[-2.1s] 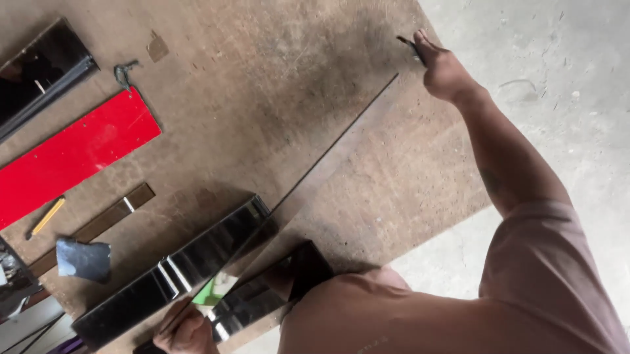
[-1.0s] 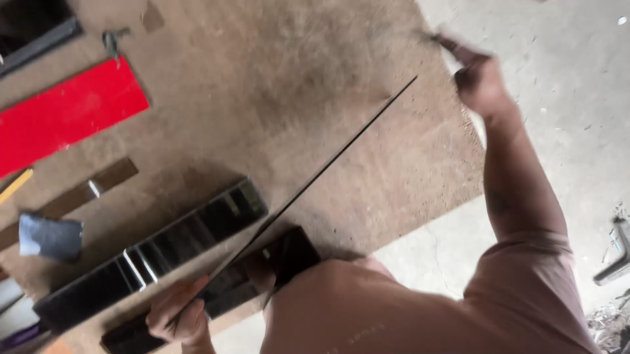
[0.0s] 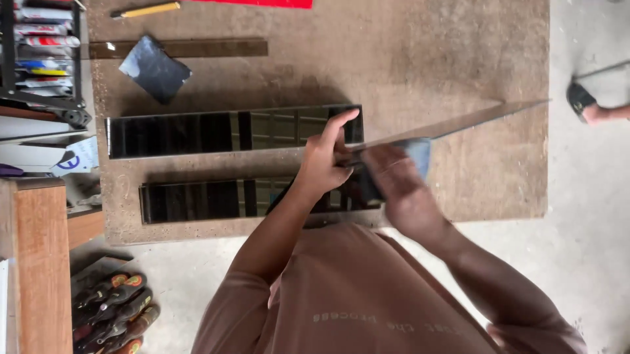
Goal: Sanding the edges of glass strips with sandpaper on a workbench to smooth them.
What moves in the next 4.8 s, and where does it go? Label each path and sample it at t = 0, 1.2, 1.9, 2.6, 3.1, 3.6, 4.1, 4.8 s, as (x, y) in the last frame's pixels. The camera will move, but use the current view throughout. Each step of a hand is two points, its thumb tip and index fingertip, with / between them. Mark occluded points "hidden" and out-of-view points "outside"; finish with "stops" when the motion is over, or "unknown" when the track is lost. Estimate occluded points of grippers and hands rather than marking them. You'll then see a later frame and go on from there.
tinted glass strip: (441, 129) (439, 125) (450, 129) (444, 130) (440, 130) (428, 125) (393, 117) (360, 118)
blue-gray sandpaper pad: (402, 165) (376, 133) (414, 162) (469, 146) (534, 122) (571, 101) (500, 153) (482, 161)
left hand: (345, 162)/(355, 116) (354, 139)/(349, 155) (350, 151)/(346, 158) (362, 146)/(347, 164) (369, 152)/(346, 157) (351, 148)/(331, 150) (306, 144)/(290, 141) (235, 118)/(238, 122)
right hand: (402, 184)/(371, 154) (396, 154)/(354, 142) (408, 191)/(373, 165) (455, 170)/(438, 146) (503, 140)/(507, 115) (536, 122)/(538, 95) (473, 168)/(492, 134) (481, 95)/(478, 104)

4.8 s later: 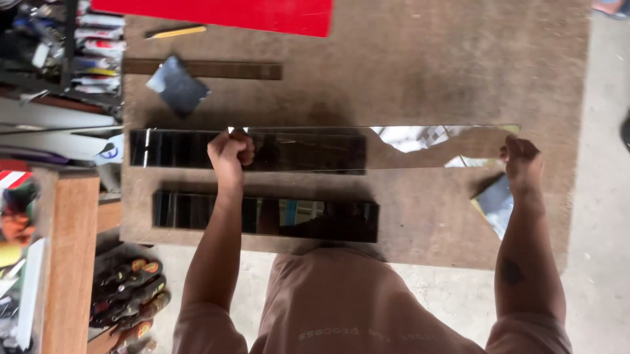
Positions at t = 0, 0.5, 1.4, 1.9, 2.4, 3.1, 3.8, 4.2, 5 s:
tinted glass strip: (372, 148) (267, 153) (258, 156) (257, 154) (247, 152) stops
tinted glass strip: (266, 216) (266, 216) (266, 216) (266, 216) (266, 216) (266, 216) (266, 216) (266, 216) (295, 227)
left hand: (245, 142)/(248, 147) (143, 119)/(148, 130) (192, 175)/(211, 135) (119, 120)/(120, 118) (139, 127)/(130, 111) (160, 172)/(174, 128) (114, 115)/(126, 128) (147, 170)/(137, 163) (155, 237)/(151, 233)
right hand: (506, 136)/(503, 144) (388, 143)/(392, 160) (324, 182)/(306, 133) (390, 137)/(407, 143) (346, 153)/(376, 140) (351, 181)/(338, 130) (361, 142)/(376, 147) (355, 225)/(390, 207) (412, 219)/(399, 235)

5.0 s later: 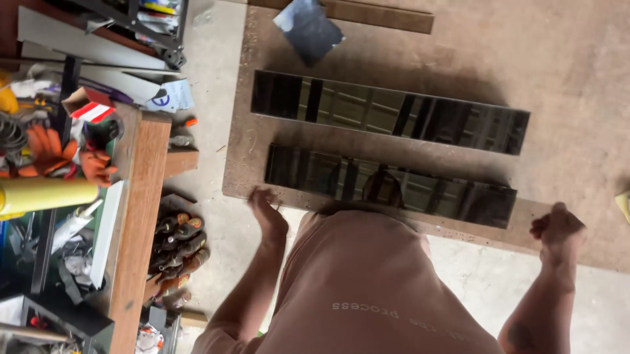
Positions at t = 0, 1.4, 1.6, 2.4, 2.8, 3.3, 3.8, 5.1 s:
tinted glass strip: (423, 199) (514, 194) (524, 183) (500, 127) (522, 126) (551, 118) (622, 124) (604, 128)
blue-gray sandpaper pad: (624, 205) (624, 205) (624, 205) (624, 205) outside outside (599, 117) (553, 144)
left hand: (266, 191)/(259, 185) (361, 147)/(386, 149) (378, 148)/(396, 154) (469, 126)/(471, 129) (518, 140)/(499, 136) (514, 126)/(514, 124) (506, 133)/(510, 129) (513, 128)/(493, 147)
right hand: (559, 206)/(542, 221) outside outside outside (626, 207)/outside outside (580, 156)/(582, 124) (535, 165)/(541, 128)

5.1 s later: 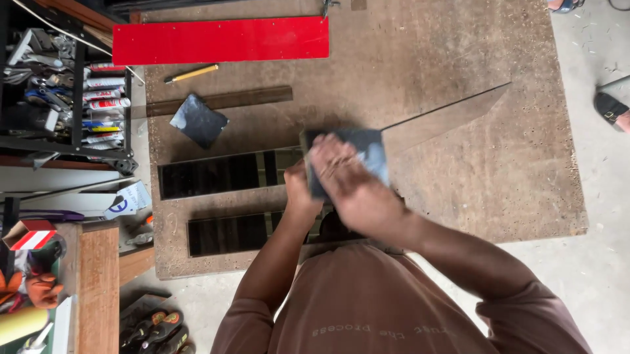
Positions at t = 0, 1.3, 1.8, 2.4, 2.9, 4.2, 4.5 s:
tinted glass strip: (404, 136) (422, 132) (405, 135) (409, 130) (388, 136) (423, 118) (417, 122)
blue-gray sandpaper pad: (346, 162) (394, 142) (459, 110) (520, 86) (497, 93) (546, 66) (556, 58)
left hand: (323, 158)/(322, 174) (309, 170)/(312, 179) (310, 171)/(306, 190) (319, 153)/(310, 180) (296, 148)/(290, 175) (362, 124)/(333, 159) (356, 130)/(328, 165)
right hand: (350, 179)/(330, 154) (378, 160)/(366, 131) (448, 121)/(445, 98) (504, 98)/(498, 90) (486, 107)/(477, 83) (551, 93)/(511, 72) (550, 82)/(532, 61)

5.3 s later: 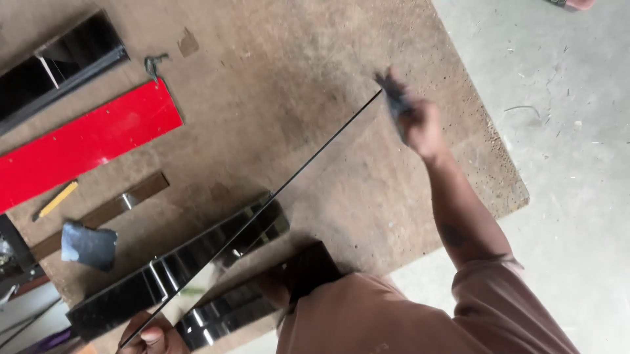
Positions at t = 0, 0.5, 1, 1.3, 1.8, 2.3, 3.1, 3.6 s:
tinted glass strip: (258, 216) (265, 221) (265, 267) (240, 338) outside outside outside outside
blue-gray sandpaper pad: (394, 100) (389, 89) (350, 194) (334, 236) outside outside outside outside
left hand: (150, 324)/(165, 320) (158, 340)/(167, 338) outside/(182, 353) outside outside outside outside/(169, 344) outside/(178, 341)
right hand: (397, 97)/(397, 64) (387, 104)/(372, 83) (347, 223)/(319, 206) (338, 257)/(303, 244) outside (241, 349)/outside outside outside

